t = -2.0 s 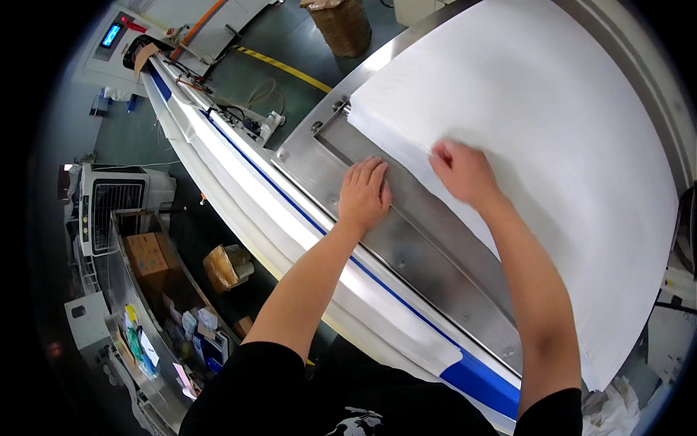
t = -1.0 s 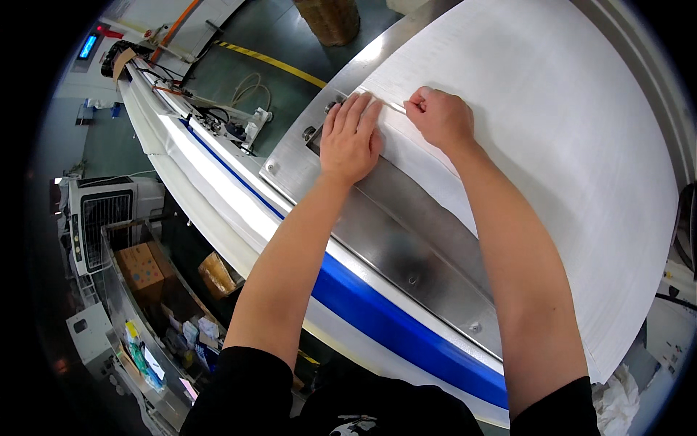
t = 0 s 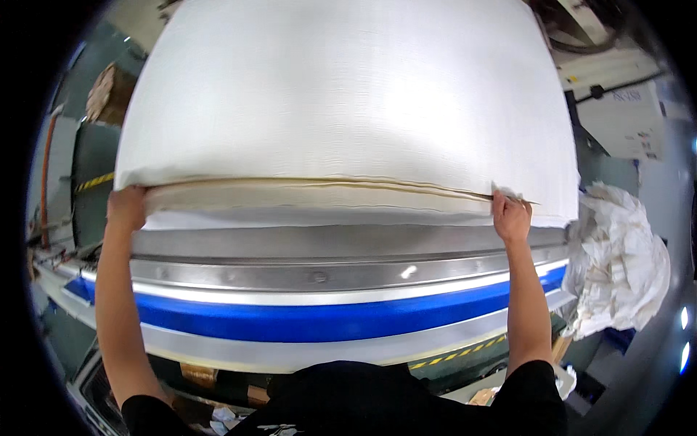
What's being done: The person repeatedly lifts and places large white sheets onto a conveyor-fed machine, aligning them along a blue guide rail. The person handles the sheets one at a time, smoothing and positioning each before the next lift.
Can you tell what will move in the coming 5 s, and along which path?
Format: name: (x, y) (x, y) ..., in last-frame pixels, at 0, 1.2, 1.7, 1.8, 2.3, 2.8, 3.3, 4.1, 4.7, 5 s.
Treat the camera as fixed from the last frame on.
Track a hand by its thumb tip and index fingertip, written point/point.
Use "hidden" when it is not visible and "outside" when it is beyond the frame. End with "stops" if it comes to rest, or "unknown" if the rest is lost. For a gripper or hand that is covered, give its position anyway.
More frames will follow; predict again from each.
long folded stack of white sheets: (321, 196) (356, 197) (364, 320) (363, 325) (328, 319) (364, 314) (267, 318) stops
long folded stack of white sheets: hidden hidden hidden hidden hidden hidden hidden (208, 190) (204, 191) (213, 206)
left hand: (136, 210)/(141, 194) (92, 222)/(99, 209) (137, 324)/(139, 321) (143, 324)/(143, 323) (126, 287)/(123, 284) (148, 279)/(145, 267) (170, 226)/(162, 216) (182, 228)/(169, 214) (145, 195)/(133, 177) (145, 209)/(140, 197)
right hand: (495, 193)/(496, 202) (592, 235)/(589, 224) (569, 289)/(566, 285) (563, 292)/(563, 291) (556, 299)/(558, 297) (527, 298)/(527, 286) (486, 261)/(487, 258) (148, 160)/(154, 156) (151, 156)/(157, 153) (157, 180)/(165, 175)

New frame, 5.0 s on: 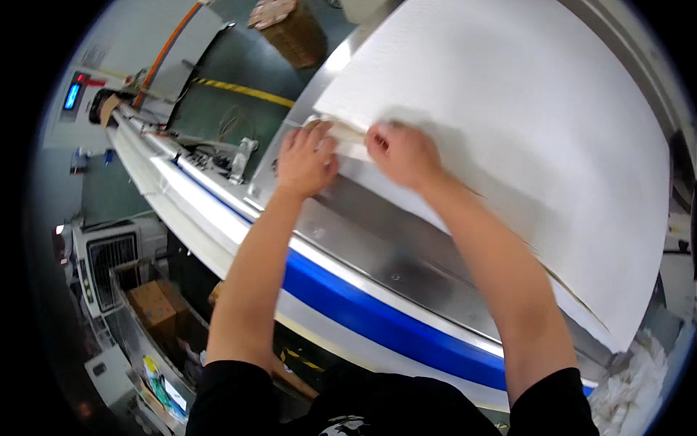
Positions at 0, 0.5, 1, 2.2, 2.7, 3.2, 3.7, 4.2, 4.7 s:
long folded stack of white sheets: (425, 205) (516, 254) (558, 289) (487, 373) (452, 357) (403, 327) (513, 374) (503, 368) (518, 389)
left hand: (331, 153)/(335, 139) (319, 138)/(331, 128) (283, 118)/(286, 116) (223, 248)/(226, 244) (244, 240)/(239, 232) (223, 220)/(217, 213) (311, 232)/(309, 224) (313, 246)/(315, 236) (515, 394)/(528, 389)
right hand: (378, 141)/(384, 141) (597, 308)/(590, 316) (616, 346)/(615, 346) (586, 408)/(585, 404) (574, 409)/(574, 407) (574, 406)/(574, 405) (571, 410)/(574, 406) (567, 399)/(573, 396) (546, 407)/(551, 402)

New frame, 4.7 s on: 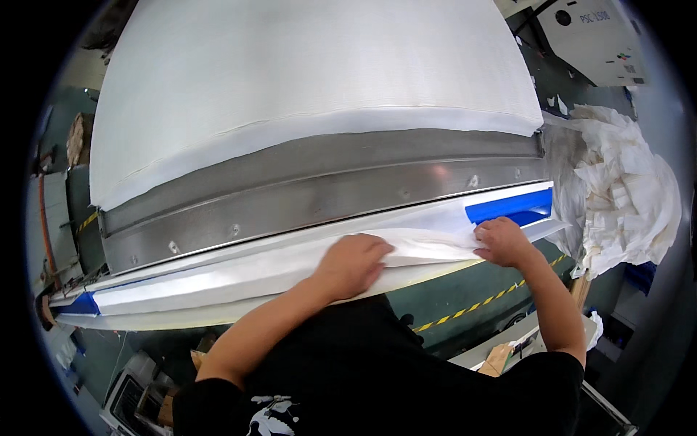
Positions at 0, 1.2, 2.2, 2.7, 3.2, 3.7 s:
long folded stack of white sheets: (289, 267) (169, 297) (105, 321) (105, 321) (105, 321) hidden
left hand: (380, 267)/(390, 250) (302, 292)/(309, 274) (321, 284)/(311, 273) (316, 288)/(312, 278) (278, 301)/(278, 291) (250, 315)/(252, 313)
right hand: (478, 251)/(481, 240) (260, 244)/(260, 277) (314, 254)/(320, 253) (316, 257)/(318, 255) (277, 299)/(277, 291) (221, 290)/(222, 279)

